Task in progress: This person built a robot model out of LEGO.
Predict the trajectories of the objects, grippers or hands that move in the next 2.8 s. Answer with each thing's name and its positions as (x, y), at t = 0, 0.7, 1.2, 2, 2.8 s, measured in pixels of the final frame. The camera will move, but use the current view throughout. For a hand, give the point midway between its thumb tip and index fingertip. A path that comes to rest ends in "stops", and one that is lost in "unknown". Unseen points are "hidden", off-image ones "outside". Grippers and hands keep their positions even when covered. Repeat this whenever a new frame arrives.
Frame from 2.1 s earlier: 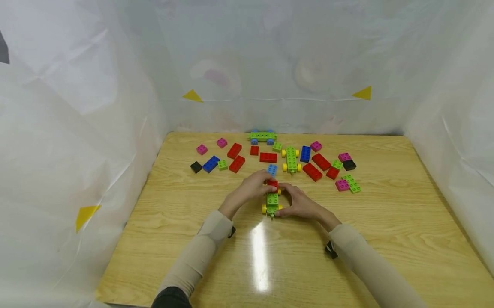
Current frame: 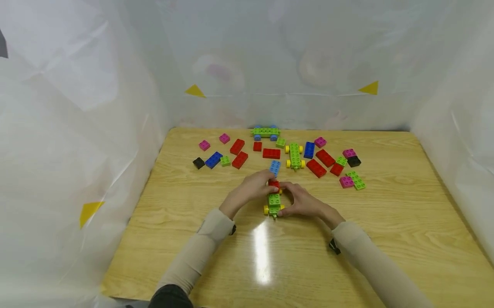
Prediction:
green LEGO car base with yellow wheels and a green brick: (274, 202) (273, 201) (266, 200) (250, 181) (249, 176)
small red square LEGO brick: (274, 186) (274, 185) (267, 183) (247, 165) (247, 161)
left hand: (279, 188) (279, 188) (272, 187) (254, 165) (253, 161)
right hand: (278, 199) (278, 199) (277, 197) (278, 201) (304, 165)

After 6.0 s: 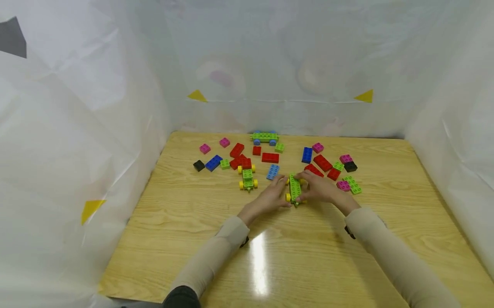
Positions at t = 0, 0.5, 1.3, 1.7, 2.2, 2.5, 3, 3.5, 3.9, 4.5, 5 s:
pink square LEGO brick: (343, 186) (343, 186) (343, 186) (343, 186) (343, 186) (343, 186) (343, 186) (343, 186) (342, 184) (341, 187) (325, 189)
right hand: (297, 189) (297, 191) (296, 194) (297, 195) (297, 195) (297, 195) (297, 195) (301, 192) (338, 183) (344, 188) (328, 191)

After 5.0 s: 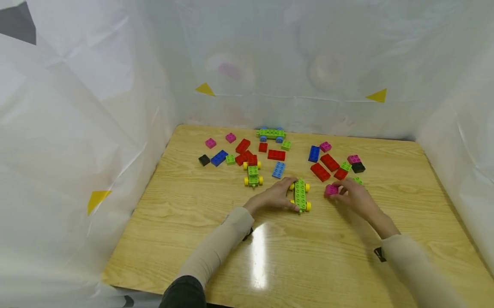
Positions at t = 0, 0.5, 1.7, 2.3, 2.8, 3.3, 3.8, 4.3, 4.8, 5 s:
pink square LEGO brick: (332, 190) (304, 190) stops
right hand: (334, 192) (307, 191) (304, 189) (302, 190) (302, 191) (302, 190) (326, 187) (360, 183) (353, 188) (353, 190)

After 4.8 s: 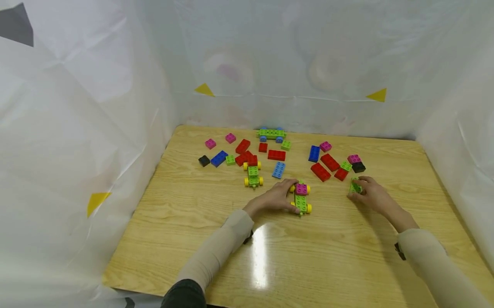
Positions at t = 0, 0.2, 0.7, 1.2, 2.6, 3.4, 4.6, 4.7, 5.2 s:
lime green rectangular LEGO plate: (356, 187) (355, 188) (353, 189) (338, 187) (306, 191) stops
right hand: (354, 188) (354, 190) (353, 190) (339, 188) (308, 192) stops

